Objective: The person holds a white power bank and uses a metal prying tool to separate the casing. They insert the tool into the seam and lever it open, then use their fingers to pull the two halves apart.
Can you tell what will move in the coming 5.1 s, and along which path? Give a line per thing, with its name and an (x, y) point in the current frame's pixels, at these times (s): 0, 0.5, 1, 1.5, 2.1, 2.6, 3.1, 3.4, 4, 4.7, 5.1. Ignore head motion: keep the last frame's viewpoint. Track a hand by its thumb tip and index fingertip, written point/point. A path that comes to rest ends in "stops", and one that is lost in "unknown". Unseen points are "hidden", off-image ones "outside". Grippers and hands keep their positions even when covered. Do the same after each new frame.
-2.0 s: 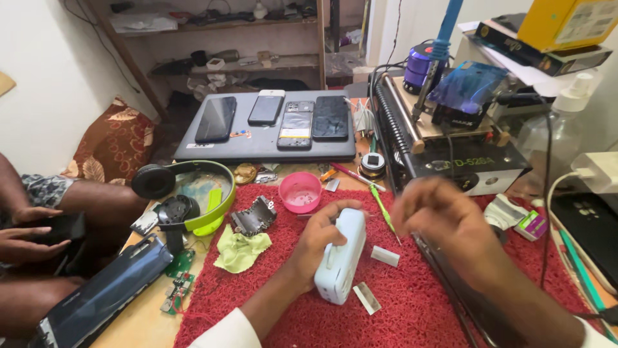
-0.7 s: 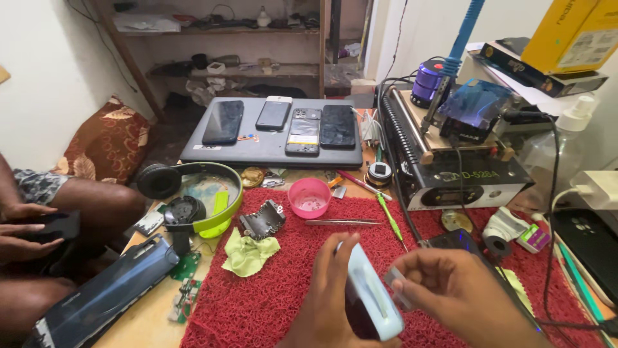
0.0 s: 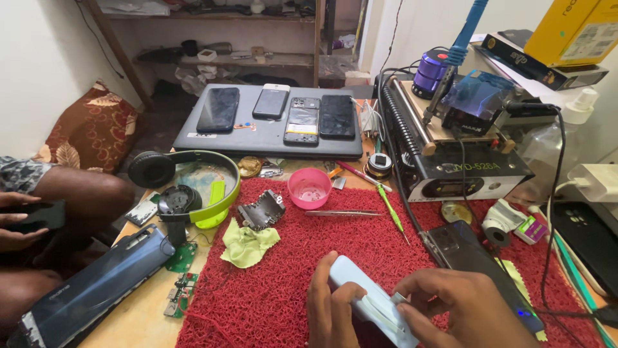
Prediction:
pale blue-white power bank: (372, 303) (369, 300) (372, 300) (366, 300) (375, 303) (373, 304) (366, 304) (357, 305) (363, 267) (363, 264) (367, 262)
thin metal razor blade: (398, 299) (395, 296) (389, 288) (381, 285) (380, 279) (379, 280) (396, 281) (406, 281) hidden hidden hidden
left hand: (354, 299)/(355, 288) (355, 296)/(352, 286) (358, 295)/(349, 271) (352, 295)/(347, 270) (370, 302)/(328, 253) (419, 339)/(321, 250) (390, 311)/(324, 251) (386, 331)/(318, 237) (369, 237)/(365, 204) (361, 232)/(374, 228) (364, 232)/(376, 228)
right hand: (404, 312)/(399, 301) (402, 311)/(397, 296) (394, 304)/(389, 291) (382, 297)/(384, 288) (381, 291)/(380, 294) (376, 287)/(384, 297) (381, 305)/(381, 301) (402, 289)/(395, 265) (358, 304)/(378, 236) (349, 299)/(354, 271) (349, 300)/(358, 275)

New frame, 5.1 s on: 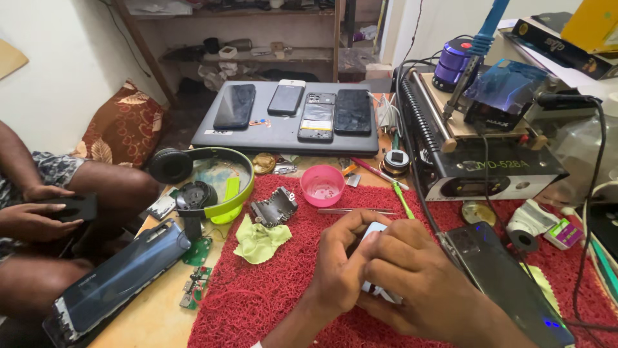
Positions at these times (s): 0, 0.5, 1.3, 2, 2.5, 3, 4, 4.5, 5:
pale blue-white power bank: (377, 265) (376, 265) (379, 266) (357, 285) (363, 289) (362, 295) (350, 326) (351, 326) (362, 329)
perforated metal tweezers: (356, 212) (356, 212) (356, 212) (356, 212) (356, 212) (356, 212) (353, 213) (463, 248) outside
left hand: (375, 234)/(388, 230) (370, 242)/(386, 227) (370, 248)/(382, 231) (350, 251)/(353, 251) (355, 254)/(358, 255) (359, 265)/(363, 264) (344, 328)/(359, 289) (352, 327)/(353, 291) (363, 334)/(361, 296)
right hand: (357, 303)/(366, 278) (360, 316)/(373, 252) (362, 305)/(397, 242) (341, 329)/(368, 256) (345, 325)/(375, 271) (344, 327)/(380, 277) (374, 227)/(364, 208) (444, 269)/(434, 253) outside

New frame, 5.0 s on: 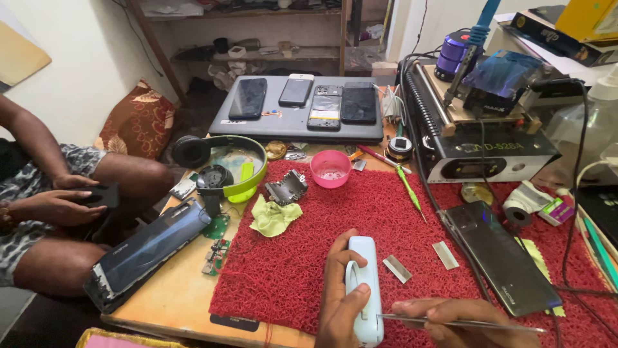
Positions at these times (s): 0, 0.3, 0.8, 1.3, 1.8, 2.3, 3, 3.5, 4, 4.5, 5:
perforated metal tweezers: (460, 323) (452, 312) (452, 293) (461, 309) (470, 326) (478, 340) (461, 302) (460, 309) (454, 321) (460, 312) (492, 309)
left hand: (365, 294)/(363, 263) (365, 295)/(363, 264) (371, 297)/(367, 266) (372, 299)/(361, 258) (386, 326)/(378, 258) (384, 331)/(377, 262) (384, 325)/(374, 262) (386, 325)/(374, 262) (389, 327)/(375, 259) (394, 328)/(373, 259) (391, 327)/(367, 256)
right hand: (433, 322)/(430, 314) (429, 313)/(424, 306) (437, 311)/(433, 302) (423, 321)/(415, 314) (444, 326)/(443, 317) (448, 335)/(448, 320) (443, 313)/(451, 289) (433, 314)/(448, 299) (413, 321)/(436, 307) (419, 319)/(438, 306) (448, 326)/(454, 316)

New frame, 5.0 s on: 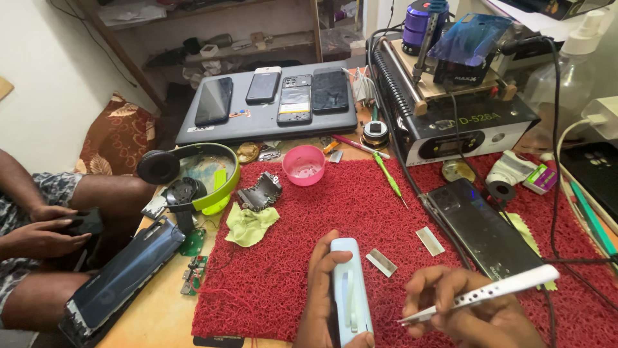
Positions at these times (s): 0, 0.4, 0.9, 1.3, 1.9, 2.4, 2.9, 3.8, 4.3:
pale blue-white power bank: (350, 293) (354, 288) (340, 274) (340, 274) (340, 268) (336, 244) (322, 229) (383, 215) (374, 207)
perforated metal tweezers: (479, 295) (494, 320) (480, 324) (474, 325) (390, 296) (456, 281) (421, 220) (519, 200) (483, 185)
left hand: (373, 327)/(346, 253) outside/(347, 246) (340, 290)/(316, 231) (345, 286)/(315, 228) (345, 279)/(319, 226) (342, 240)/(289, 197) (329, 219)/(314, 204) (399, 215)/(396, 173) (391, 200)/(376, 174)
right hand: (437, 316)/(441, 306) (436, 325)/(445, 312) (411, 311)/(421, 305) (402, 308)/(413, 301) (393, 315)/(400, 302) (391, 263)/(394, 251) (373, 232)/(375, 219) (463, 213)/(466, 200) (434, 206)/(435, 199)

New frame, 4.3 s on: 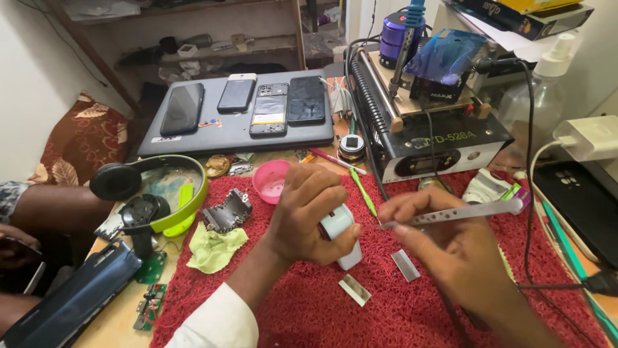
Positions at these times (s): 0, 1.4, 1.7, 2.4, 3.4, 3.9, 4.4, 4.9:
perforated metal tweezers: (451, 215) (398, 257) (398, 257) (394, 256) (356, 246) (349, 246) (364, 263) (359, 261)
left hand: (358, 227)/(342, 199) (349, 232)/(354, 200) (360, 245)/(360, 210) (350, 239)/(356, 214) (362, 255)/(360, 217) (352, 257)/(358, 221) (350, 242)/(358, 218) (349, 245)/(356, 218)
right hand: (402, 234)/(403, 227) (347, 255)/(363, 221) (361, 255)/(368, 223) (390, 263)/(378, 227) (369, 264)/(358, 236) (361, 255)/(355, 232) (379, 286)/(370, 267) (392, 298)/(360, 270)

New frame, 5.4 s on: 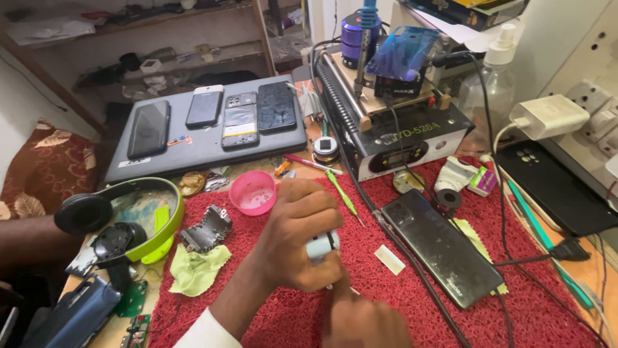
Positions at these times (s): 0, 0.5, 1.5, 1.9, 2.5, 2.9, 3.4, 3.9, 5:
perforated metal tweezers: (353, 291) (347, 284) hidden hidden (343, 272) (340, 267) (337, 262) (342, 270) hidden
left hand: (330, 256)/(332, 228) (332, 255)/(329, 231) (334, 255)/(331, 230) (332, 256)/(328, 231) (335, 253)/(330, 228) (337, 255)/(330, 230) (339, 253)/(329, 232) (338, 250)/(323, 231) (339, 242)/(324, 227)
right hand: (338, 308)/(342, 253) (355, 298)/(341, 271) (362, 296)/(345, 282) (355, 295)/(355, 297) (357, 292)/(350, 283) (359, 286)/(345, 279) (345, 300)/(345, 267) (350, 287)/(344, 277) (354, 282)/(354, 277)

